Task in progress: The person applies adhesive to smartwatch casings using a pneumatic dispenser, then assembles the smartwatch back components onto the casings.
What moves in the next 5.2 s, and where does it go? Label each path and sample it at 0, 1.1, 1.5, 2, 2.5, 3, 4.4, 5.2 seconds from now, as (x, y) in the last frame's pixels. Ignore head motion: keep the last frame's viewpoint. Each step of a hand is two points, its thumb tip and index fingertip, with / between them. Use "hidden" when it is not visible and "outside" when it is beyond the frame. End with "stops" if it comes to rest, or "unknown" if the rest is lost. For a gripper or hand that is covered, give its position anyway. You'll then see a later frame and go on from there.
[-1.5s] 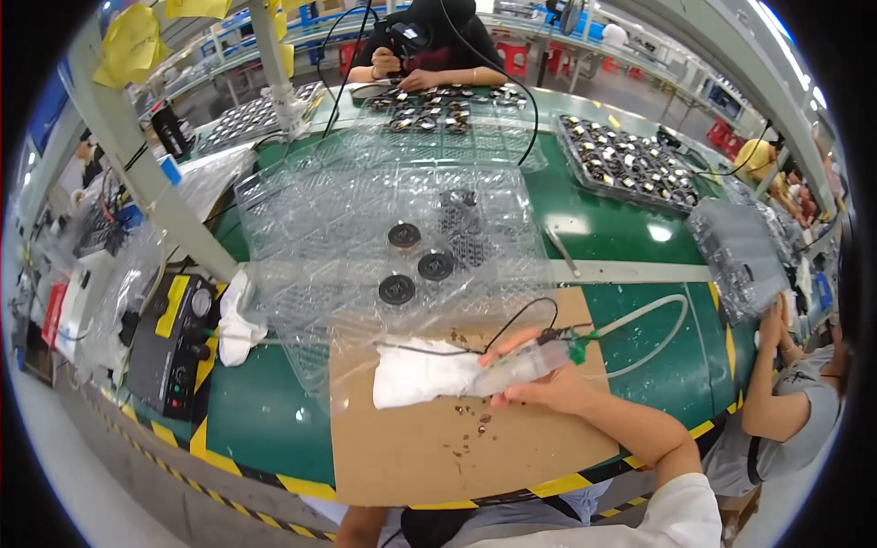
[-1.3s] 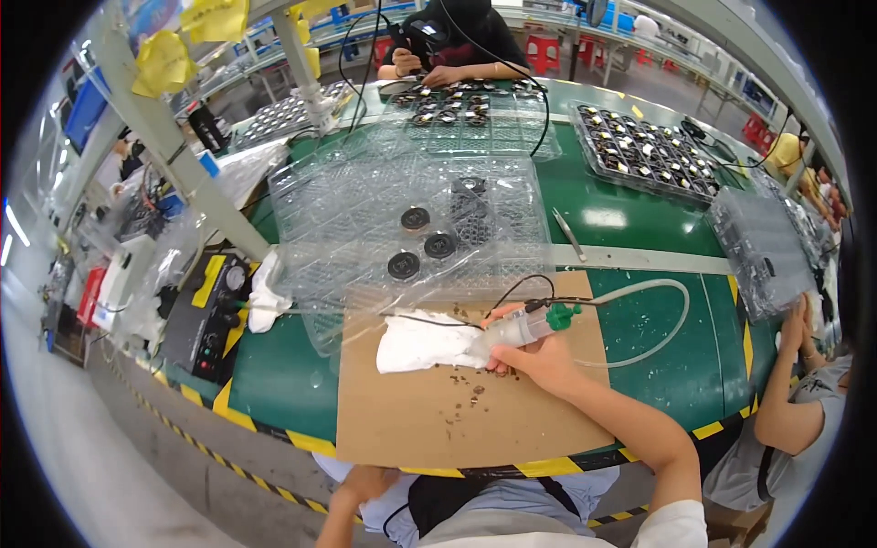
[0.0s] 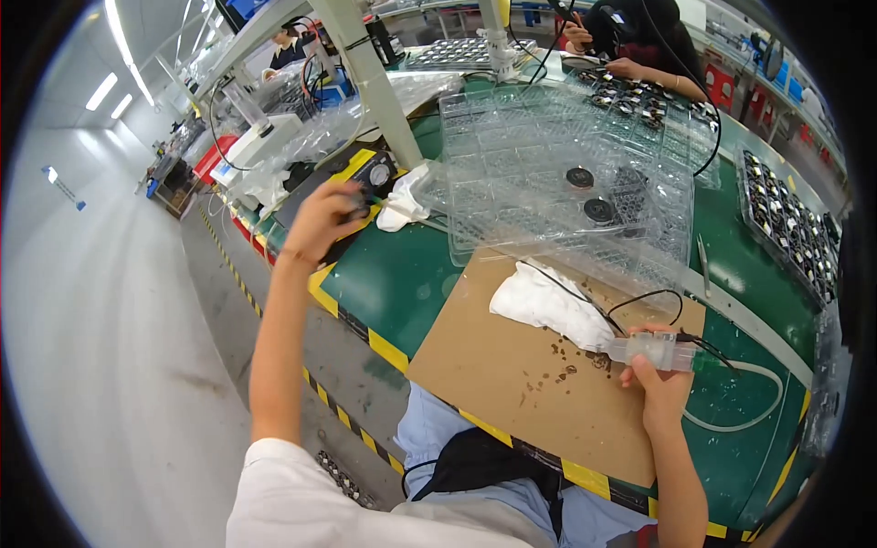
clear adhesive dispenser syringe with green cap: (655, 352) (668, 345) (654, 363) (659, 362) (663, 383) (646, 387) (648, 386) (653, 388)
round black and silver smartwatch casing: (356, 205) (551, 382) (564, 376) (569, 389) (569, 392) (570, 398) (570, 394) (572, 390)
left hand: (351, 207)/(352, 189) (557, 391)/(591, 375) (564, 382)/(582, 364) (567, 394)/(582, 367) (565, 394)/(575, 373) (563, 400)/(577, 381) (566, 398)/(587, 375) (572, 394)/(586, 370)
right hand: (638, 358)/(651, 329) (639, 342)/(659, 318) (620, 365)/(646, 331) (631, 363)/(655, 337) (658, 391)/(669, 361) (616, 411)/(647, 371) (633, 387)/(654, 364) (634, 393)/(655, 367)

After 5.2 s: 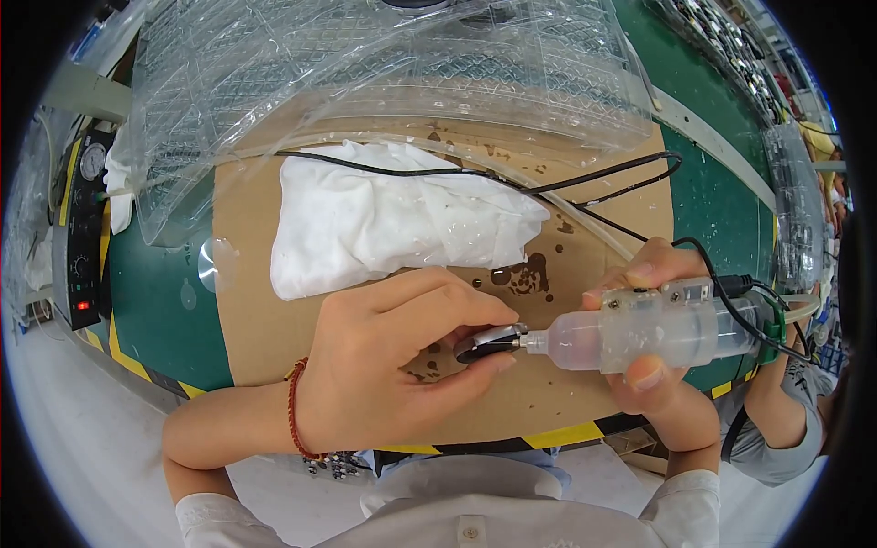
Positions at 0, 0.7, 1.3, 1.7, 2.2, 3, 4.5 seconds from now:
clear adhesive dispenser syringe with green cap: (655, 333) (656, 316) (654, 315) (656, 315) (661, 314) (656, 327) (659, 325)
left hand: (495, 360)/(506, 316) (487, 365)/(498, 308) (485, 369)/(500, 293) (487, 361)/(506, 309) (486, 362)/(500, 309) (480, 363)/(502, 288) (475, 369)/(484, 296)
right hand: (633, 379)/(632, 262) (620, 377)/(640, 254) (638, 346)/(639, 243) (639, 350)/(635, 246) (652, 345)/(639, 241) (621, 388)/(631, 261) (638, 368)/(635, 256)

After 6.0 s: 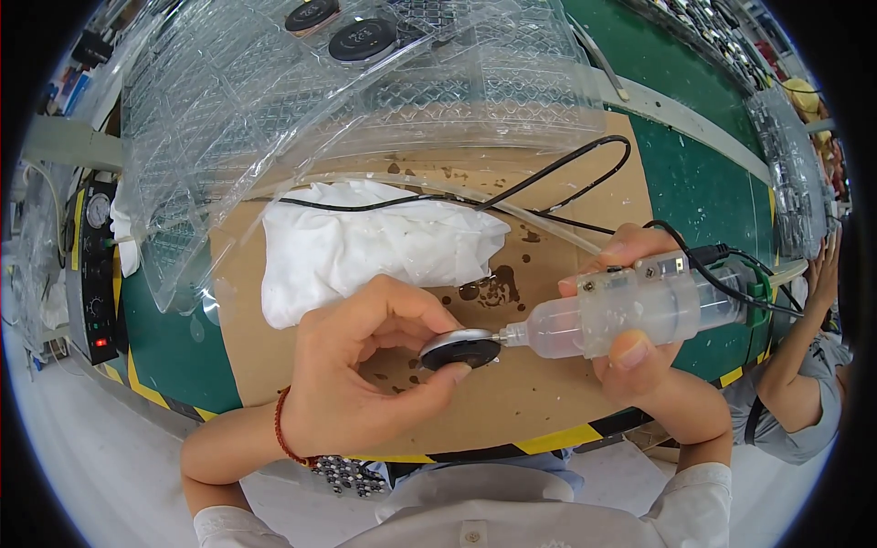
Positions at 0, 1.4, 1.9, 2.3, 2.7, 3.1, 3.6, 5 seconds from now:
clear adhesive dispenser syringe with green cap: (639, 308) (537, 178) (485, 164) (559, 204) (563, 209) (562, 189) (551, 193) (549, 190)
round black and silver smartwatch casing: (460, 349) (766, 322) (756, 275) stops
round black and silver smartwatch casing: (362, 40) (362, 40) (362, 40) (358, 42) (355, 44) (343, 32) (188, 130) hidden
left hand: (448, 383)/(443, 327) (762, 337)/(765, 304) (755, 268)/(766, 234) (578, 29)/(583, 12) (358, 80)/(329, 44) (317, 55)/(330, 25) (201, 133)/(189, 103) (287, 358)/(328, 307)
right hand: (611, 350)/(614, 241) (510, 204)/(488, 181) (446, 204)/(439, 183) (533, 217)/(514, 201) (541, 213)/(523, 197) (533, 200)/(510, 187) (531, 199)/(508, 188) (521, 204)/(501, 199)

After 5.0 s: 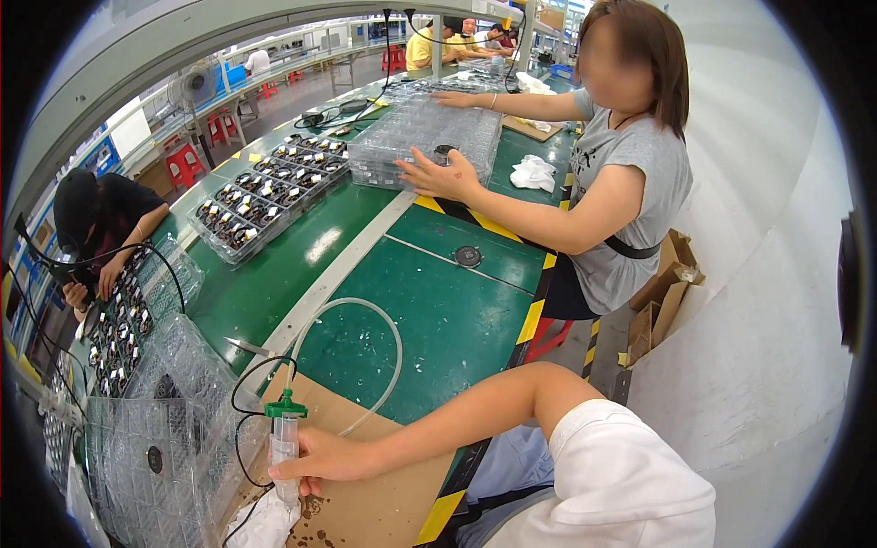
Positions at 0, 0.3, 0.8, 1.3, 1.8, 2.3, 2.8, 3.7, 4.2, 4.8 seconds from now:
clear adhesive dispenser syringe with green cap: (285, 448) (285, 448) (284, 448) (287, 450) (288, 451) (293, 452) (295, 444) (291, 441) (301, 437) (321, 455)
round black and silver smartwatch casing: hidden hidden hidden hidden hidden hidden hidden outside (355, 538) (336, 531)
left hand: outside outside outside outside outside/(313, 544) (278, 539)/(301, 520) outside/(317, 540) outside/(338, 541) (366, 545)/(341, 532) (342, 535)/(316, 520)
right hand: (274, 472)/(281, 469) (274, 470)/(283, 469) (274, 472)/(284, 471) (276, 473)/(285, 471) (276, 471)/(286, 472) (280, 474)/(284, 469) (281, 468)/(279, 457) (281, 469)/(276, 453) (290, 456)/(283, 440) (310, 463)/(299, 430)

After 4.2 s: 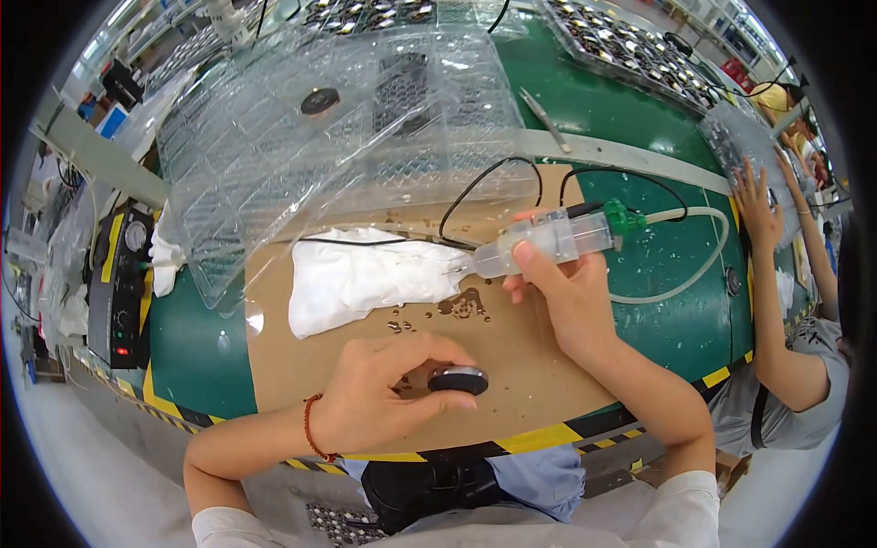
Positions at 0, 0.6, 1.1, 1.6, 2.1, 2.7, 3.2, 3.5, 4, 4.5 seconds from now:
clear adhesive dispenser syringe with green cap: (551, 241) (591, 286) (564, 314) (564, 308) (566, 311) (568, 308) (552, 307) (552, 301) (566, 312) (565, 308)
round black and silver smartwatch casing: (458, 379) (447, 352) (446, 357) (443, 355) (443, 353) (441, 344) (436, 351) (440, 349) stops
left hand: (466, 400)/(462, 363) (456, 366)/(455, 326) (452, 369)/(446, 337) (452, 370)/(446, 329) (448, 369)/(449, 329) (450, 356)/(441, 324) (447, 364)/(429, 333) (451, 363)/(440, 323) (458, 362)/(457, 331) (453, 363)/(452, 329)
right hand: (522, 244)/(517, 221) (600, 285)/(573, 235) (542, 340)/(550, 267) (536, 330)/(546, 271) (539, 333)/(552, 259) (535, 335)/(547, 263) (511, 335)/(520, 275) (513, 332)/(523, 268) (536, 337)/(545, 276) (537, 336)/(549, 266)

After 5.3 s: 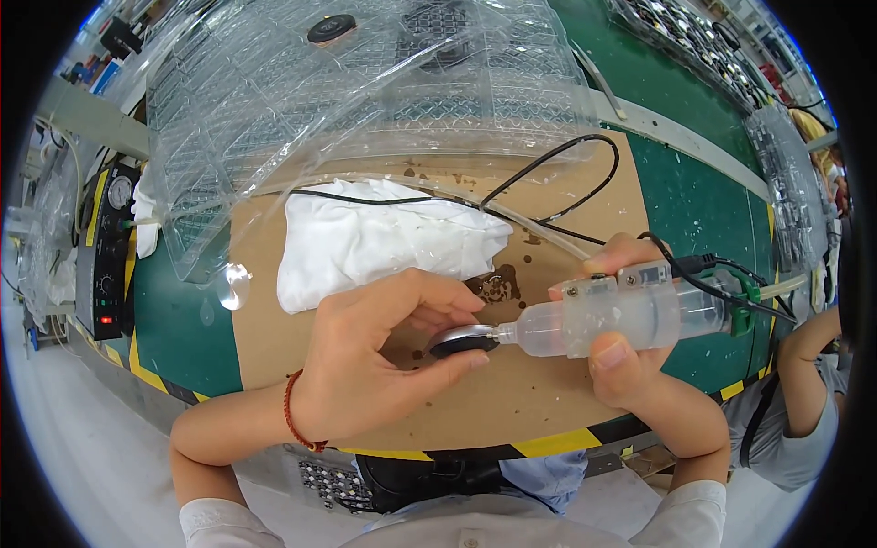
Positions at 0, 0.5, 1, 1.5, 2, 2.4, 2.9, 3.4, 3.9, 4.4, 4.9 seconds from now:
clear adhesive dispenser syringe with green cap: (623, 316) (624, 316) (624, 316) (625, 316) (625, 317) (627, 316) (629, 316) (628, 315) (628, 315) (632, 312) (646, 289)
round black and silver smartwatch casing: (463, 341) (465, 341) (467, 336) (465, 336) (467, 340) (466, 338) (468, 335) (469, 338) (466, 336) (464, 333) (449, 327)
left hand: (475, 355)/(469, 304) (475, 352)/(477, 304) (473, 348)/(464, 313) (457, 357)/(453, 312) (465, 363)/(449, 296) (457, 355)/(471, 308) (457, 355)/(463, 312) (462, 358)/(454, 313) (461, 358)/(445, 300) (456, 362)/(437, 298) (442, 349)/(419, 290)
right hand: (587, 352)/(599, 255) (575, 348)/(601, 263) (583, 350)/(605, 251) (587, 353)/(605, 250) (590, 352)/(606, 250) (592, 349)/(605, 248) (601, 349)/(612, 247) (599, 346)/(609, 245) (581, 346)/(606, 255) (603, 343)/(613, 245) (625, 302)/(621, 221)

